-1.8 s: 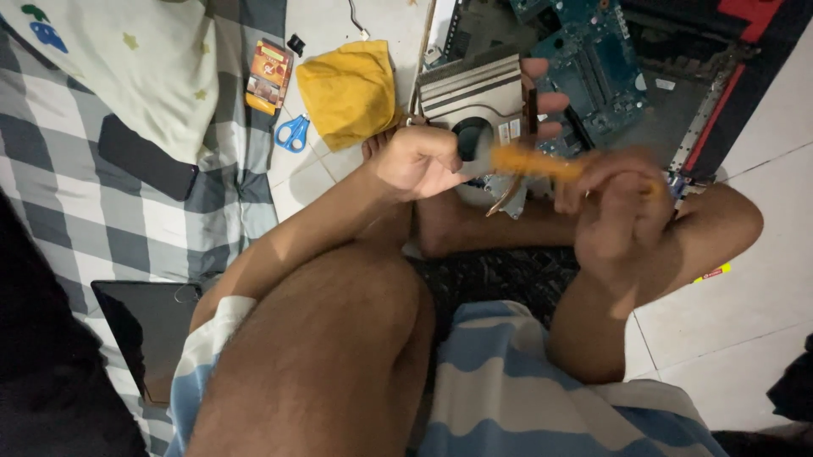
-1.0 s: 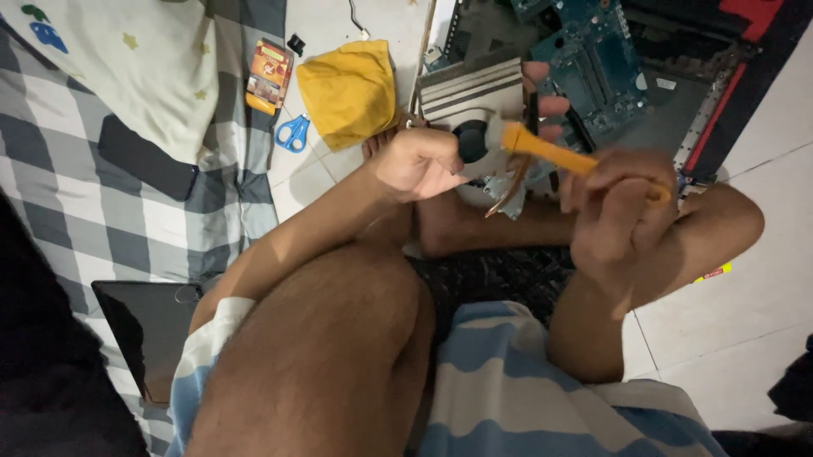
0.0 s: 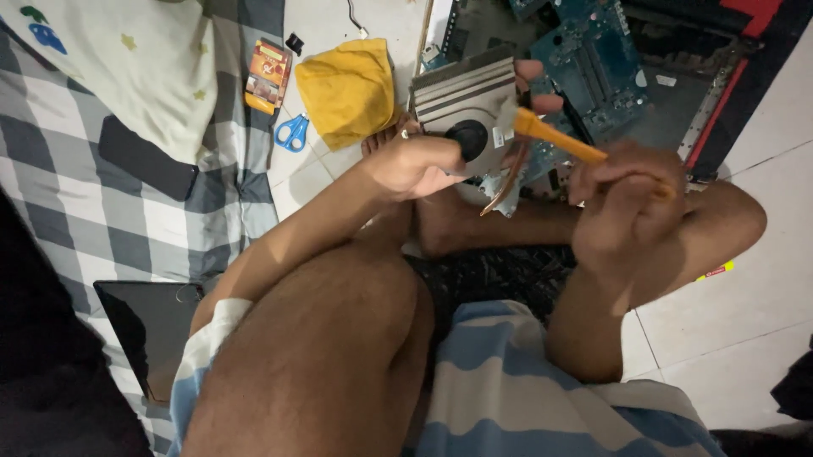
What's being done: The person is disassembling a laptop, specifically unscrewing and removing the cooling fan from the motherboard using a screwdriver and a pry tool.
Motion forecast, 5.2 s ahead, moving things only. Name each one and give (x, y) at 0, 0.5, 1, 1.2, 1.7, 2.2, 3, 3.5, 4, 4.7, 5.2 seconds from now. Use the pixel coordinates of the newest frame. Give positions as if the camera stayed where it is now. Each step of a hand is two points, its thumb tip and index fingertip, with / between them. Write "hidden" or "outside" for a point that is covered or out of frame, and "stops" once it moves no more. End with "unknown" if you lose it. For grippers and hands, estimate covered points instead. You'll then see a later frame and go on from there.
laptop cooling fan with heatsink: (467, 117) (472, 124) (472, 123) (469, 120) (467, 119) (470, 124) (467, 119) (484, 127) (490, 148) (469, 127) (471, 123)
orange cleaning brush: (584, 151) (541, 152) (516, 155) (596, 126) (583, 156) (567, 166) (585, 172) (576, 174) (578, 169) (591, 157) (605, 162)
left hand: (459, 167)/(494, 144) (454, 182)/(463, 166) (459, 177)/(469, 160) (468, 179)/(479, 162) (454, 169)/(467, 167) (456, 168)/(470, 157) (461, 160)/(488, 145) (473, 155)/(471, 174) (480, 179)/(473, 156) (453, 161)/(453, 155) (456, 161)/(459, 157)
right hand: (631, 165)/(614, 167) (580, 179)/(532, 192) (563, 187)/(519, 189) (668, 155)/(617, 155) (617, 174)/(595, 177) (619, 171)/(595, 178) (648, 166)/(611, 180) (525, 161)/(514, 164) (532, 146)/(518, 160) (540, 145)/(520, 161) (563, 143)/(544, 138)

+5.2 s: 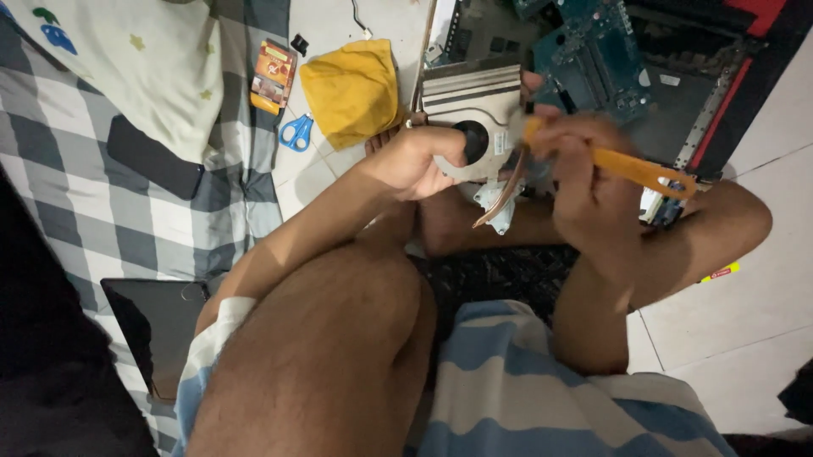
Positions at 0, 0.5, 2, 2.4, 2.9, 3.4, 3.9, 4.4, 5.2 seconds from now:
laptop cooling fan with heatsink: (473, 122) (442, 106) (452, 113) (460, 111) (493, 123) (496, 125) (492, 112) (490, 110) (463, 74)
orange cleaning brush: (607, 159) (710, 121) (648, 116) stops
black precision screwdriver: (568, 105) (568, 105) (594, 129) (605, 132) (593, 133) (619, 182) (578, 184) (571, 189) (536, 181)
left hand: (458, 160)/(462, 156) (433, 122)/(500, 62) (433, 107)/(524, 77) (451, 135)/(522, 74) (493, 142)/(516, 114) (480, 169)/(500, 128) (466, 154)/(448, 160) (467, 153)/(469, 151) (464, 122)/(467, 116)
right hand: (565, 141)/(546, 136) (685, 113)/(685, 89) (587, 141)/(599, 133) (602, 160)/(617, 152) (593, 179)/(584, 141) (601, 188)/(593, 166) (536, 189)/(555, 171) (530, 192)/(546, 173) (498, 184)/(505, 171)

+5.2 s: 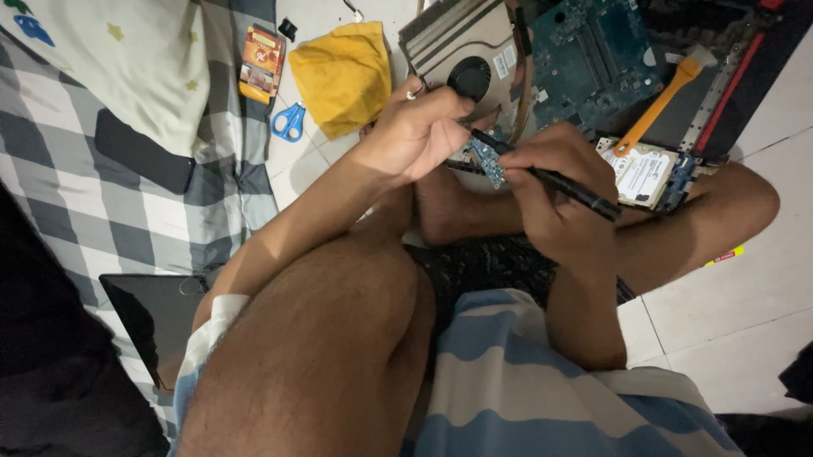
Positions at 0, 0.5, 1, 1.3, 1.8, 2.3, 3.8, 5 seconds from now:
laptop cooling fan with heatsink: (465, 56) (457, 53) (450, 56) (445, 54) (444, 55) (447, 55) (453, 62) (449, 54)
black precision screwdriver: (544, 173) (543, 174) (548, 166) (542, 172) (529, 169) (525, 169) (508, 166) (518, 163)
left hand: (466, 108)/(469, 102) (458, 105)/(452, 106) (461, 103)/(470, 83) (458, 105)/(468, 84) (458, 107)/(473, 79) (461, 113)/(464, 100) (458, 126)/(449, 137) (462, 106)/(456, 112)
right hand: (502, 173)/(510, 160) (532, 187)/(538, 164) (547, 187)/(549, 154) (545, 190)/(535, 153) (538, 187)/(529, 151) (533, 188)/(527, 152) (501, 180)/(505, 156) (518, 182)/(511, 148)

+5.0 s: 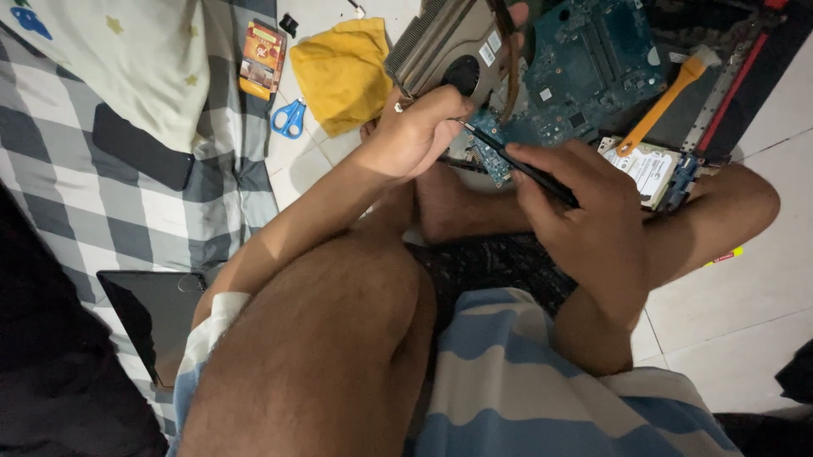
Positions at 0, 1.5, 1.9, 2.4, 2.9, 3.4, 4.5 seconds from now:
left hand: (464, 106)/(458, 112) (461, 108)/(450, 133) (466, 113)/(462, 138) (463, 112)/(448, 126) (468, 115)/(469, 139) (467, 113)/(456, 142) (466, 122)/(466, 135)
right hand: (521, 183)/(514, 148) (515, 182)/(506, 151) (508, 177)/(511, 154) (500, 177)/(504, 148) (505, 173)/(514, 155) (506, 171)/(514, 156) (504, 177)/(512, 155)

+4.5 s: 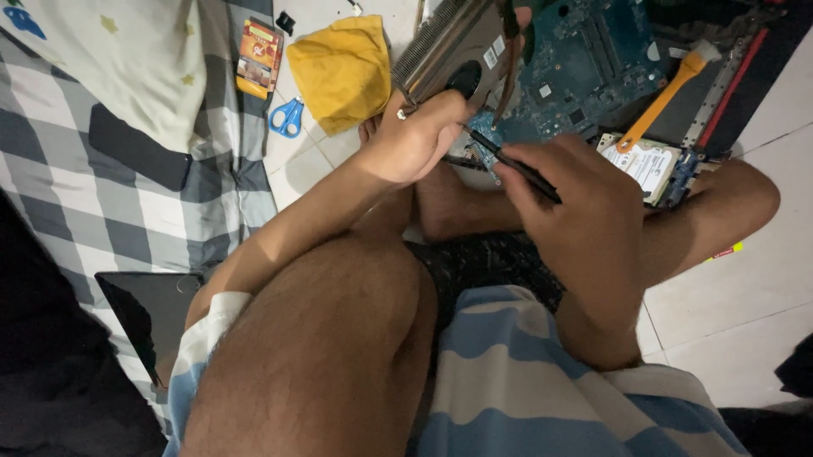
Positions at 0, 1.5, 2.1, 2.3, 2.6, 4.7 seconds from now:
laptop cooling fan with heatsink: (457, 56) (463, 58) (497, 138) (503, 142) (510, 146) (503, 133)
black precision screwdriver: (512, 163) (524, 168) (586, 111) (570, 132) hidden (583, 79)
left hand: (463, 117)/(464, 129) (466, 114)/(465, 122) (474, 164)/(509, 148) (477, 164)/(453, 110) (485, 169)/(517, 161) (469, 178)/(453, 148)
right hand: (502, 172)/(510, 149) (514, 184)/(518, 149) (581, 125)/(592, 120) (571, 122)/(584, 110) (609, 96)/(602, 76) unknown

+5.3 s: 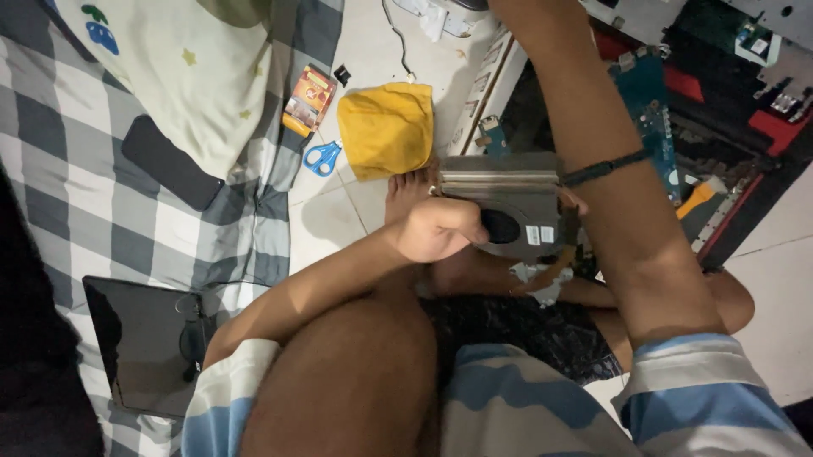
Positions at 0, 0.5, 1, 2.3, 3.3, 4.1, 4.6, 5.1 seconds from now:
laptop cooling fan with heatsink: (503, 209) (479, 220) (472, 219) (474, 219) (479, 209) (471, 169) (458, 160) (456, 160)
black precision screwdriver: (582, 175) (575, 192) (567, 210) (560, 225) hidden (604, 276) (555, 280) (553, 279)
left hand: (481, 242)/(471, 250) (463, 246)/(447, 260) (461, 242)/(446, 255) (450, 236)/(439, 246) (453, 236)/(504, 201) (472, 218)/(513, 187) (473, 221)/(461, 222) (469, 220)/(461, 220)

